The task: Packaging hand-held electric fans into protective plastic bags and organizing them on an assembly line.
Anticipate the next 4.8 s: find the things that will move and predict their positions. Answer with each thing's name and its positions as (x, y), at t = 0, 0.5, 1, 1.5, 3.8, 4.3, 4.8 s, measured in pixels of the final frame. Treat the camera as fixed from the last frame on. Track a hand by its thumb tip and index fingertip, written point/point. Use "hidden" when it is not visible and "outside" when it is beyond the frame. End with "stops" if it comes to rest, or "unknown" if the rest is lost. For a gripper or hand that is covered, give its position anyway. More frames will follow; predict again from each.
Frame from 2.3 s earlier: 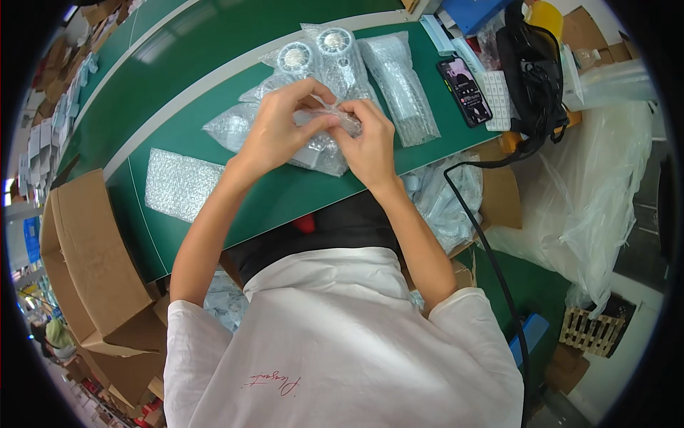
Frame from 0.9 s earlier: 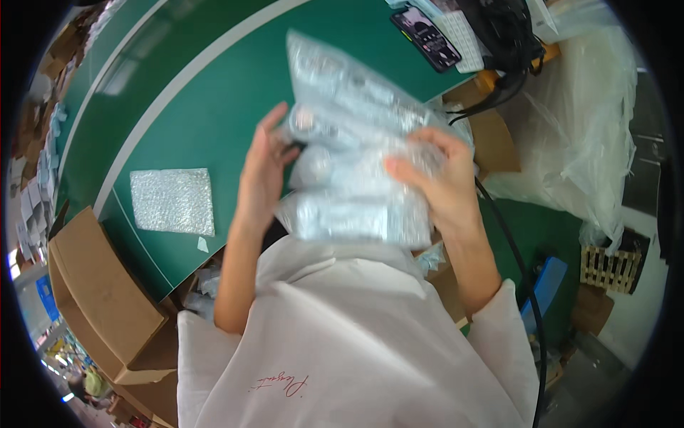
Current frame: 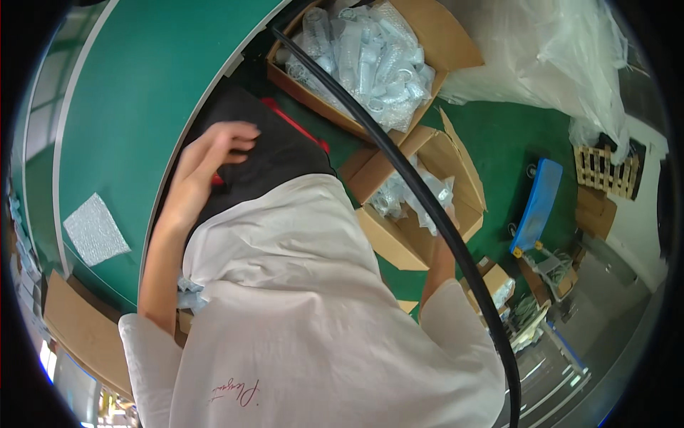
stack of bubble wrap bags: hidden hidden (88, 372) (94, 328) (82, 341) (87, 342) (100, 358)
white plastic string loop: hidden hidden hidden hidden (63, 322) (63, 310) (70, 354)
left hand: (230, 135)/(253, 136) (97, 243)/(78, 225) (91, 286)/(75, 285) (100, 343)/(97, 341) (74, 352)/(64, 348) (91, 350)/(72, 342) (109, 374)/(97, 360)
right hand: (444, 216)/(446, 216) (399, 200)/(400, 182) (323, 142)/(319, 141) (93, 161)/(85, 162) (112, 132)/(106, 136) (112, 137)/(106, 141) (110, 144)/(104, 148)

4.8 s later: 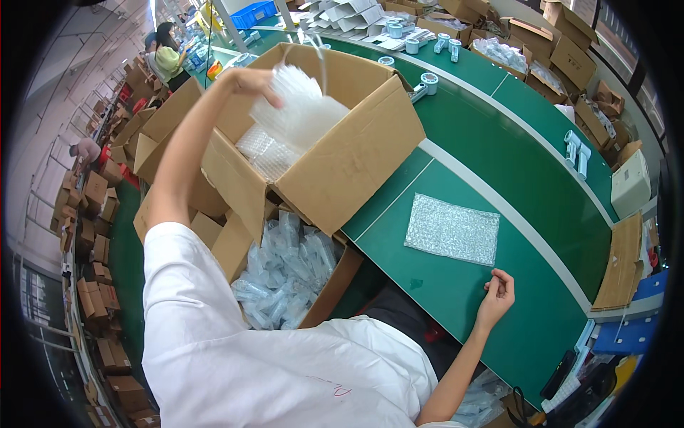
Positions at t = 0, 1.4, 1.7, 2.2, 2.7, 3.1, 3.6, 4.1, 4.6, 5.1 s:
stack of bubble wrap bags: (299, 109) (364, 133) (362, 185) (440, 220) (467, 268) (468, 217) (455, 222) stops
white plastic string loop: (315, 53) (525, 125) (573, 219) (548, 286) (548, 286) (548, 286) (548, 286) (540, 286) (417, 361) (162, 99)
left hand: (275, 107)/(291, 92) (293, 149)/(328, 135) (301, 205)/(309, 149) (388, 235)/(429, 179) (401, 265)/(471, 214) (431, 201)/(420, 170) (428, 208)/(415, 184) (447, 231)/(458, 199) (359, 368)/(359, 359) (180, 91)/(181, 90)
right hand: (494, 278)/(493, 272) (565, 124)/(557, 103) (606, 235)/(615, 223) (540, 327)/(565, 295) (458, 299)/(491, 235) (493, 236)/(511, 210) (472, 237)/(495, 223) (513, 311)/(518, 309) (548, 373)/(555, 341) (546, 325)/(543, 323)

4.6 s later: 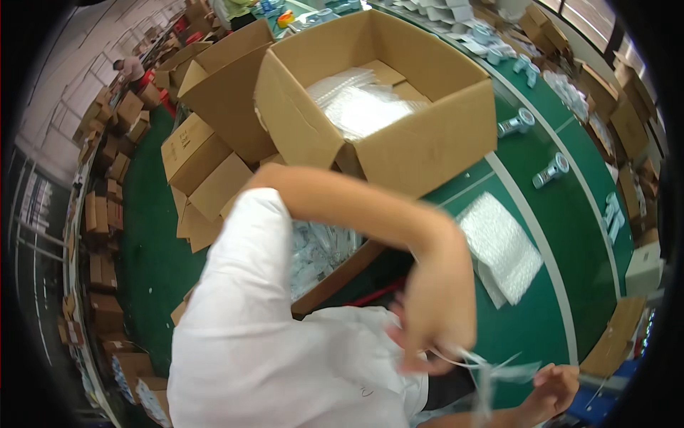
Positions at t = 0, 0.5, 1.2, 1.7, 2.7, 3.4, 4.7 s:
white plastic string loop: (486, 372) (231, 33) hidden hidden hidden hidden hidden
light blue handheld fan: (552, 170) (552, 170) (552, 170) (570, 199) (552, 297) (536, 287) (546, 370)
clear bubble wrap bag: hidden hidden hidden hidden (496, 240) (515, 238) (545, 369)
left hand: (401, 366)/(397, 356) (252, 30)/(252, 29) (277, 124)/(278, 124) (508, 270)/(508, 263) (502, 264)/(497, 265) (528, 269)/(526, 269) (567, 339)/(572, 336)
right hand: (539, 409)/(555, 383) (536, 369)/(534, 366) (546, 287)/(551, 283) (543, 207)/(555, 196) (508, 322)/(521, 315) (510, 320)/(524, 299) (534, 383)/(545, 366)

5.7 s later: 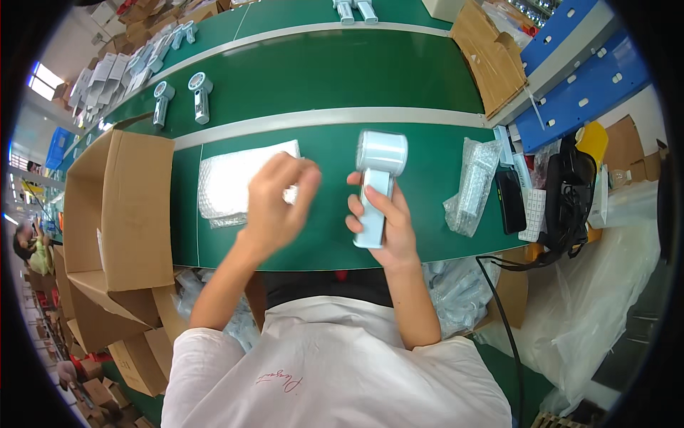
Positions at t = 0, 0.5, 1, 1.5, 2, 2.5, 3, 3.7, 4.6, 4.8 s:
light blue handheld fan: (377, 182) (342, 179) (288, 181) (372, 162) (454, 187) (441, 190) (448, 189) stops
light blue handheld fan: (200, 96) (200, 96) (200, 96) (200, 96) (200, 96) (200, 96) (245, 82) (337, 179) (292, 179) (288, 179)
clear bubble wrap bag: hidden (249, 178) (248, 181) (338, 121) (458, 186) (442, 190) (448, 189) stops
left hand: (326, 189)/(321, 172) (282, 181)/(277, 179) (258, 163)/(258, 167) (357, 164)/(352, 165) (470, 141)/(463, 140) (305, 87)/(305, 69) (266, 91)/(263, 97) (292, 178)/(283, 185) (277, 186)/(272, 189) (268, 179)/(266, 183)
right hand: (364, 194)/(370, 158) (339, 208)/(346, 163) (312, 199)/(306, 173) (397, 171)/(383, 154) (501, 203)/(471, 179) (430, 222)/(427, 199) (433, 238)/(439, 212) (370, 216)/(366, 160) (322, 206)/(322, 173) (318, 207)/(317, 175)

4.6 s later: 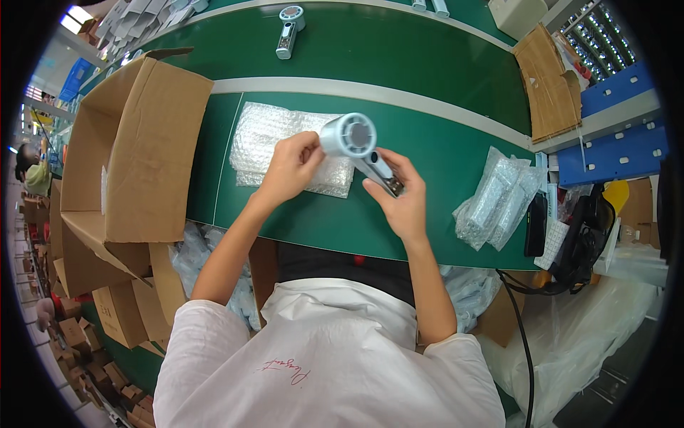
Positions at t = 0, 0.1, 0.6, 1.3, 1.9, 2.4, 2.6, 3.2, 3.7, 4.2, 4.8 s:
light blue handheld fan: (363, 152) (354, 150) (382, 153) (503, 194) (472, 187) (478, 185) stops
light blue handheld fan: (289, 31) (289, 31) (289, 31) (289, 31) (334, 30) (396, 71) (468, 195) (433, 191) (350, 156) (348, 168) (463, 162)
clear bubble wrap bag: (289, 141) (290, 144) (317, 99) (498, 191) (468, 186) (478, 185) stops
clear bubble wrap bag: hidden hidden hidden hidden hidden hidden hidden (296, 143) (291, 143) (298, 130) (460, 160)
left hand: (322, 154)/(316, 156) (313, 145)/(310, 148) (376, 146)/(375, 147) (511, 156)/(506, 153) (329, 54)/(316, 36) (367, 129)/(367, 95) (393, 216)/(413, 180) (328, 162)/(320, 161) (316, 149)/(309, 155) (339, 137)/(338, 142) (453, 118)/(450, 123)
right hand: (369, 187)/(378, 152) (363, 186)/(371, 153) (385, 178)/(401, 142) (512, 203)/(487, 172) (437, 222)/(444, 206) (416, 231)/(437, 201) (410, 207)/(432, 175) (405, 224)/(405, 207) (358, 186)/(367, 155) (362, 186)/(364, 151) (465, 226)/(466, 178)

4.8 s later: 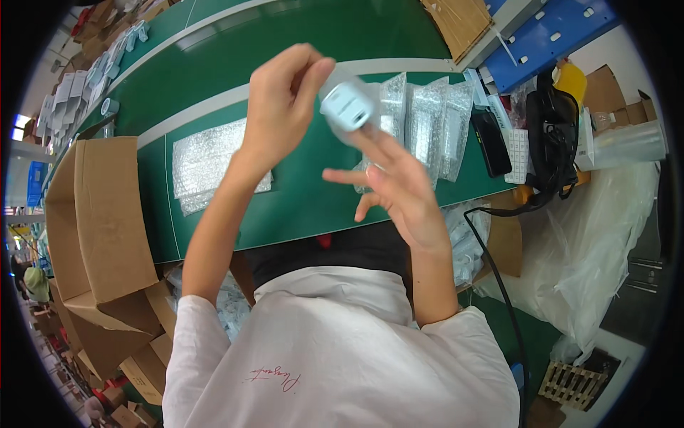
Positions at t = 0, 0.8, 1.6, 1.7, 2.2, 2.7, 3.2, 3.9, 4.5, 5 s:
light blue handheld fan: (454, 128) (454, 128) (457, 127) (458, 127) (420, 169) hidden hidden (280, 336) hidden hidden
light blue handheld fan: (425, 126) (425, 126) (426, 121) (427, 120) (385, 221) hidden hidden (263, 324) hidden hidden
light blue handheld fan: (391, 116) (391, 116) (394, 114) (395, 114) hidden hidden hidden (233, 314) hidden hidden
light blue handheld fan: (351, 107) (342, 132) (359, 138) (360, 137) hidden hidden hidden (213, 308) hidden hidden
clear bubble wrap bag: (454, 128) (454, 128) (457, 127) (458, 127) (420, 169) hidden hidden (280, 336) hidden hidden
clear bubble wrap bag: (425, 126) (425, 126) (426, 121) (427, 120) (385, 221) hidden hidden (263, 324) hidden hidden
clear bubble wrap bag: (391, 116) (391, 116) (394, 114) (395, 114) hidden hidden hidden (233, 314) hidden hidden
clear bubble wrap bag: (351, 107) (342, 132) (359, 138) (360, 137) hidden hidden hidden (213, 308) hidden hidden
left hand: (320, 71)/(319, 77) (390, 134)/(388, 128) (430, 172)/(436, 155) (433, 170)/(437, 155) (387, 174)/(371, 177) (221, 381)/(223, 381) (252, 412)/(258, 413) (254, 351)/(250, 351) (427, 372)/(430, 370) (390, 339)/(392, 336)
right hand: (369, 169)/(361, 121) (436, 179)/(450, 161) (445, 172)/(453, 162) (447, 171)/(456, 162) (474, 178)/(481, 165) (360, 100)/(356, 90) (353, 94)/(348, 88) (381, 291)/(372, 276) (406, 373)/(402, 359) (405, 337)/(399, 328)

